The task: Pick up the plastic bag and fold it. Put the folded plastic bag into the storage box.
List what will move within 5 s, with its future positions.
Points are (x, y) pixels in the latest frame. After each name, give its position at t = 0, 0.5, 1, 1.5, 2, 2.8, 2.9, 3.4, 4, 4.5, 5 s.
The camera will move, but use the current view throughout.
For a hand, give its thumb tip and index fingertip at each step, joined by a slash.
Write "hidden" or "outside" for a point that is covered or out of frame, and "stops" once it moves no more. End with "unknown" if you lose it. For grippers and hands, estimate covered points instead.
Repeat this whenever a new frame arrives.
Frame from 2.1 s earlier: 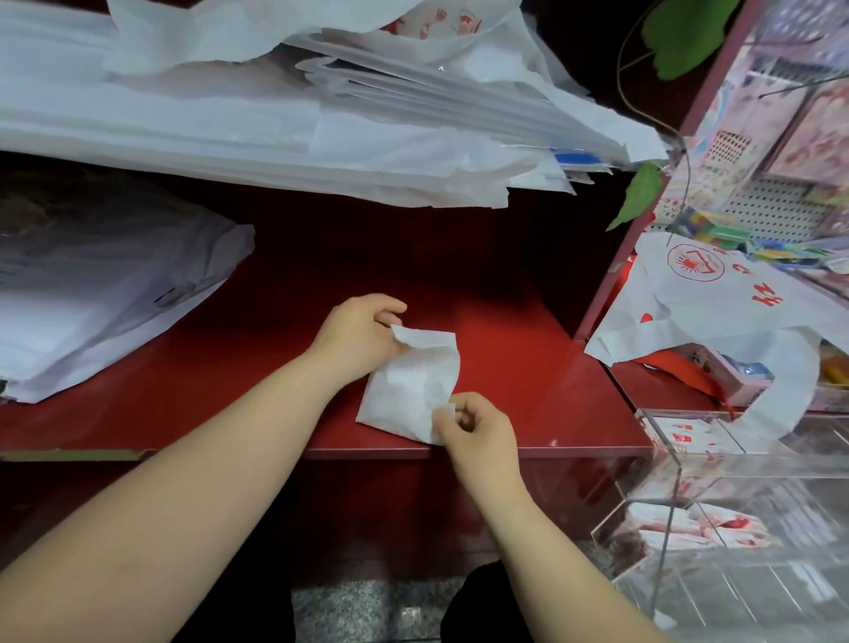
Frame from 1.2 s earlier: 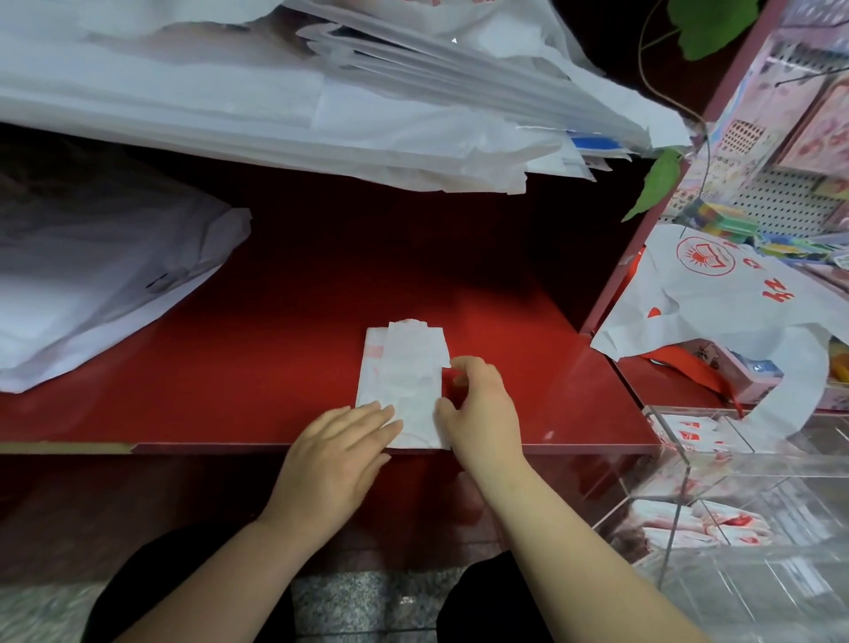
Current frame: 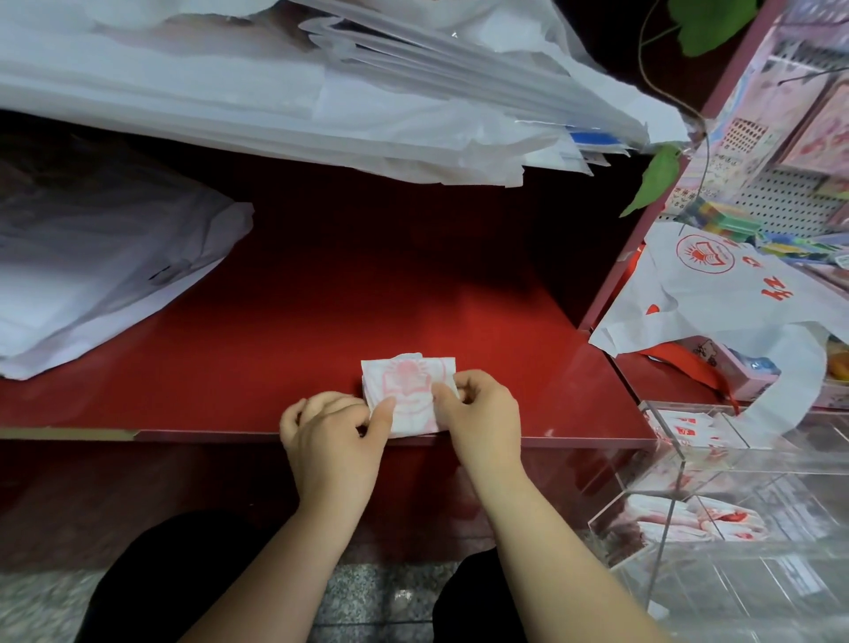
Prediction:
small folded white plastic bag: (409, 394) (418, 395) (413, 419) (434, 424) (709, 453) outside outside outside (813, 411) (767, 417) (766, 430)
left hand: (389, 400)/(371, 450) (397, 399)/(393, 375) (409, 481)/(419, 362) (412, 428)/(430, 418) (717, 461)/(679, 452) (774, 458)/(768, 407) (772, 461)/(771, 413) (755, 453)/(763, 432) (764, 456)/(756, 418) (765, 455)/(769, 436) (761, 451)/(764, 442)
right hand: (435, 383)/(440, 393) (440, 377)/(441, 379) (436, 408)/(416, 404) (426, 463)/(425, 409) (691, 442)/(680, 430) outside outside outside (838, 416)/(821, 412) (796, 409)/(783, 407) (770, 426)/(749, 427)

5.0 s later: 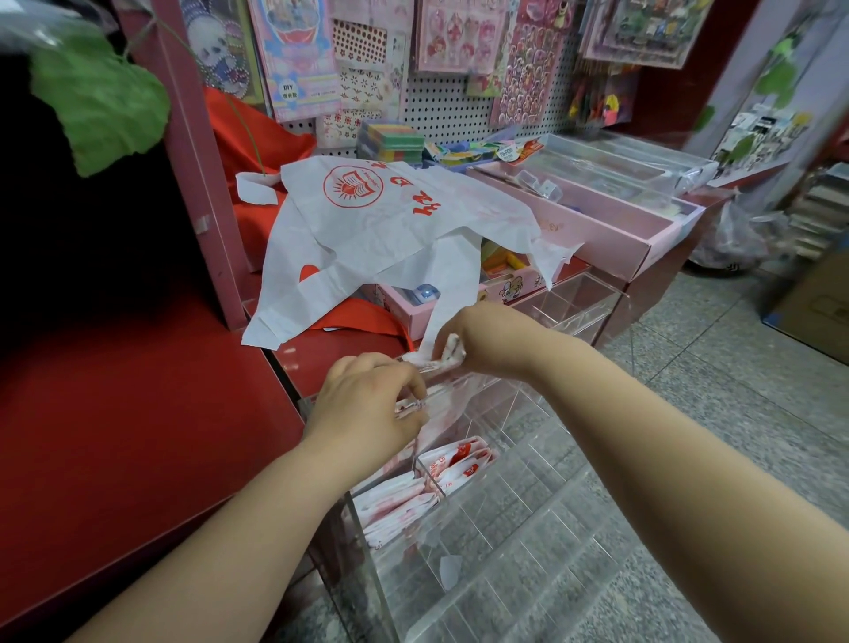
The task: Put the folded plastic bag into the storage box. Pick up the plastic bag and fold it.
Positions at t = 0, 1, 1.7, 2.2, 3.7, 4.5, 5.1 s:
small folded white plastic bag: (438, 365) (436, 383) (435, 371) stops
white plastic bag with red print: (366, 223) (366, 223) (361, 219) (351, 194) outside outside outside
left hand: (433, 394)/(431, 384) (422, 385)/(413, 364) (258, 442)/(261, 347) (206, 436)/(261, 345) outside outside outside
right hand: (446, 354)/(434, 363) (424, 372)/(420, 372) (392, 269)/(390, 229) (387, 209)/(373, 212) outside (29, 486)/(29, 437) (38, 482)/(90, 490)

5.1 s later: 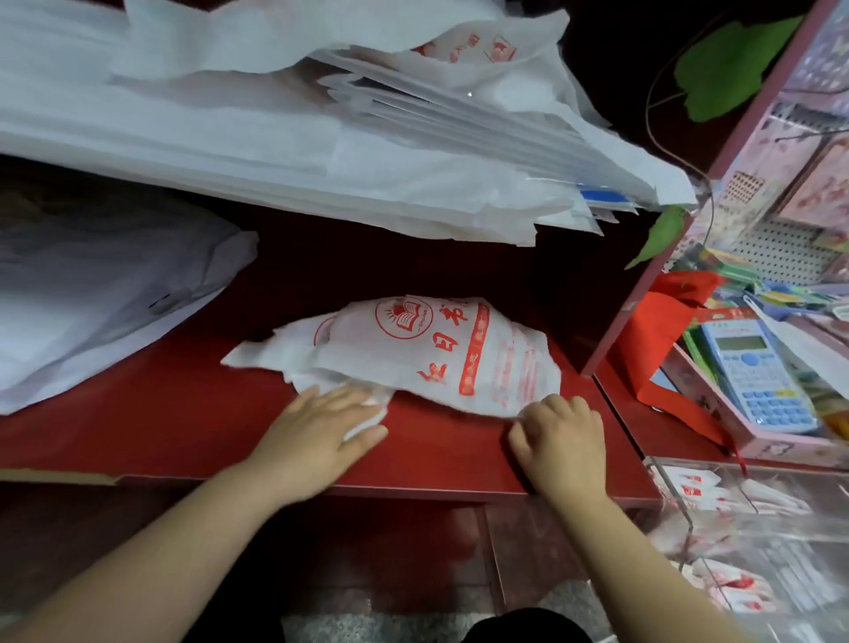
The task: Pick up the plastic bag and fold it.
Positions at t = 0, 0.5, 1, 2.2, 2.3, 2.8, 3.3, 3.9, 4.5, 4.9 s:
white plastic bag with red print: (431, 351) (410, 363) (405, 363) (417, 386) (414, 386) (411, 385) (408, 381) (378, 396) (459, 400) (470, 385)
white plastic bag with red print: (281, 351) (266, 343) (266, 327) (290, 335) (290, 335) (290, 335) (290, 335) (226, 381) (297, 365) (272, 333)
left hand: (378, 442)/(397, 387) (344, 403)/(348, 378) (358, 450)/(381, 413) (332, 390)/(316, 394) (331, 391)/(314, 390) (422, 459)/(416, 385) (415, 470)/(409, 384) (298, 495)/(319, 471) (355, 454)/(351, 360) (331, 375)/(317, 331)
right hand: (515, 424)/(524, 442) (359, 456)/(384, 460) (442, 486)/(459, 429) (516, 411)/(515, 431) (518, 409)/(516, 426) (521, 409)/(523, 413) (459, 453)/(449, 397) (445, 450)/(452, 406) (546, 444)/(539, 433) (560, 469)/(546, 447)

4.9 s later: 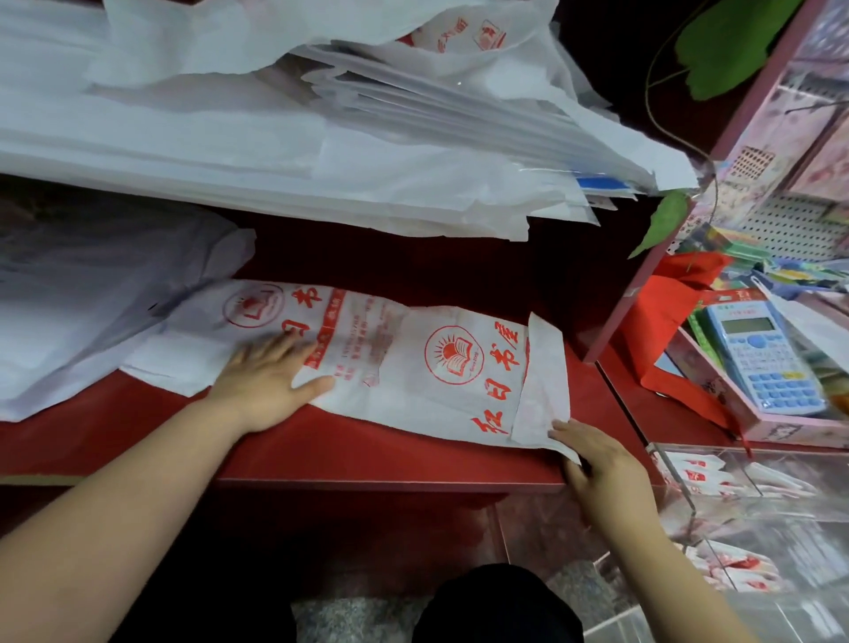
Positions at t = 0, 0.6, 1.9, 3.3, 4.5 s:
white plastic bag with red print: (471, 378) (442, 427) (435, 408) (478, 437) (493, 416)
left hand: (332, 372)/(317, 328) (343, 521)/(381, 451) (481, 436)/(471, 380) (530, 402)/(515, 392) (452, 348)/(458, 338)
right hand: (562, 460)/(548, 437) (538, 495)/(519, 459) (536, 419)/(528, 420) (553, 483)/(538, 450) (582, 499)/(576, 452)

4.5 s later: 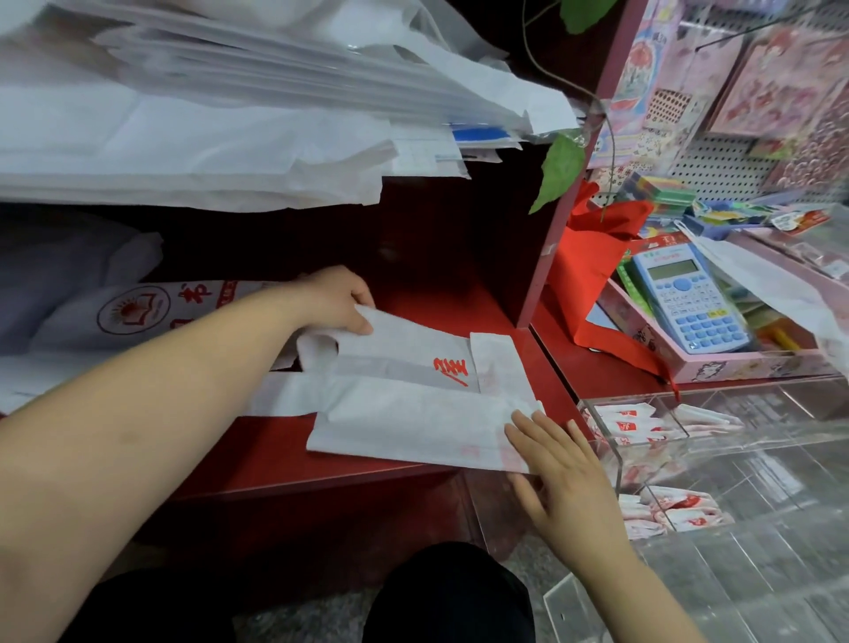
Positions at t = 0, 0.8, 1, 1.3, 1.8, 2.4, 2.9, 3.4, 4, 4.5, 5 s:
white plastic bag with red print: (418, 395) (409, 371) (406, 384) (400, 390) (408, 401) (400, 401) (389, 396) (389, 374) (386, 368) (384, 360) (373, 386)
left hand: (371, 330)/(375, 319) (285, 240)/(287, 241) (296, 290)/(311, 277) (360, 442)/(369, 449) (378, 375)/(379, 342) (317, 392)/(304, 380) (474, 443)/(466, 382) (477, 461)/(478, 394) (503, 457)/(498, 385) (508, 449)/(492, 387) (470, 435)/(464, 399)
right hand: (512, 467)/(503, 420) (480, 434)/(491, 421) (469, 432)/(485, 423) (467, 423)/(469, 429) (469, 405)/(456, 389) (460, 404)/(454, 379) (460, 405)/(456, 373) (487, 369)/(502, 377) (477, 352)/(481, 342) (490, 379)/(481, 372) (504, 385)/(483, 388)

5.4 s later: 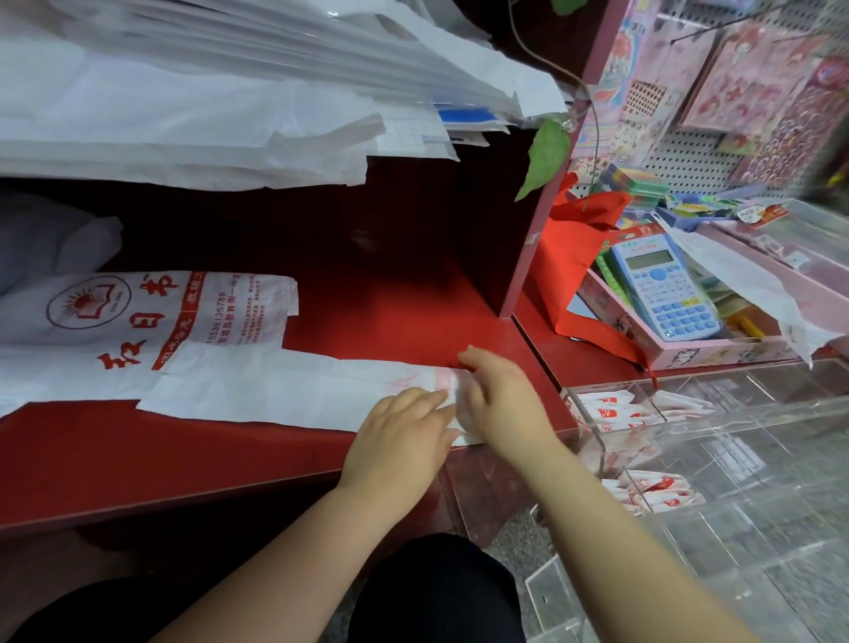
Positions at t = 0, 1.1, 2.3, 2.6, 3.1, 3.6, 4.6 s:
white plastic bag with red print: (332, 392) (364, 402) (329, 446) (336, 437) (342, 431) (346, 405) (326, 397)
left hand: (453, 445)/(446, 454) (327, 396)/(325, 334) (261, 500)/(320, 477) (256, 529)/(302, 460) (307, 477)/(317, 472) (310, 430)/(340, 433) (289, 405)/(284, 347)
right hand: (474, 376)/(457, 364) (463, 408)/(451, 379) (401, 476)/(357, 434) (366, 484)/(365, 460) (374, 480)/(370, 469) (373, 397)/(376, 415) (359, 415)/(357, 376)

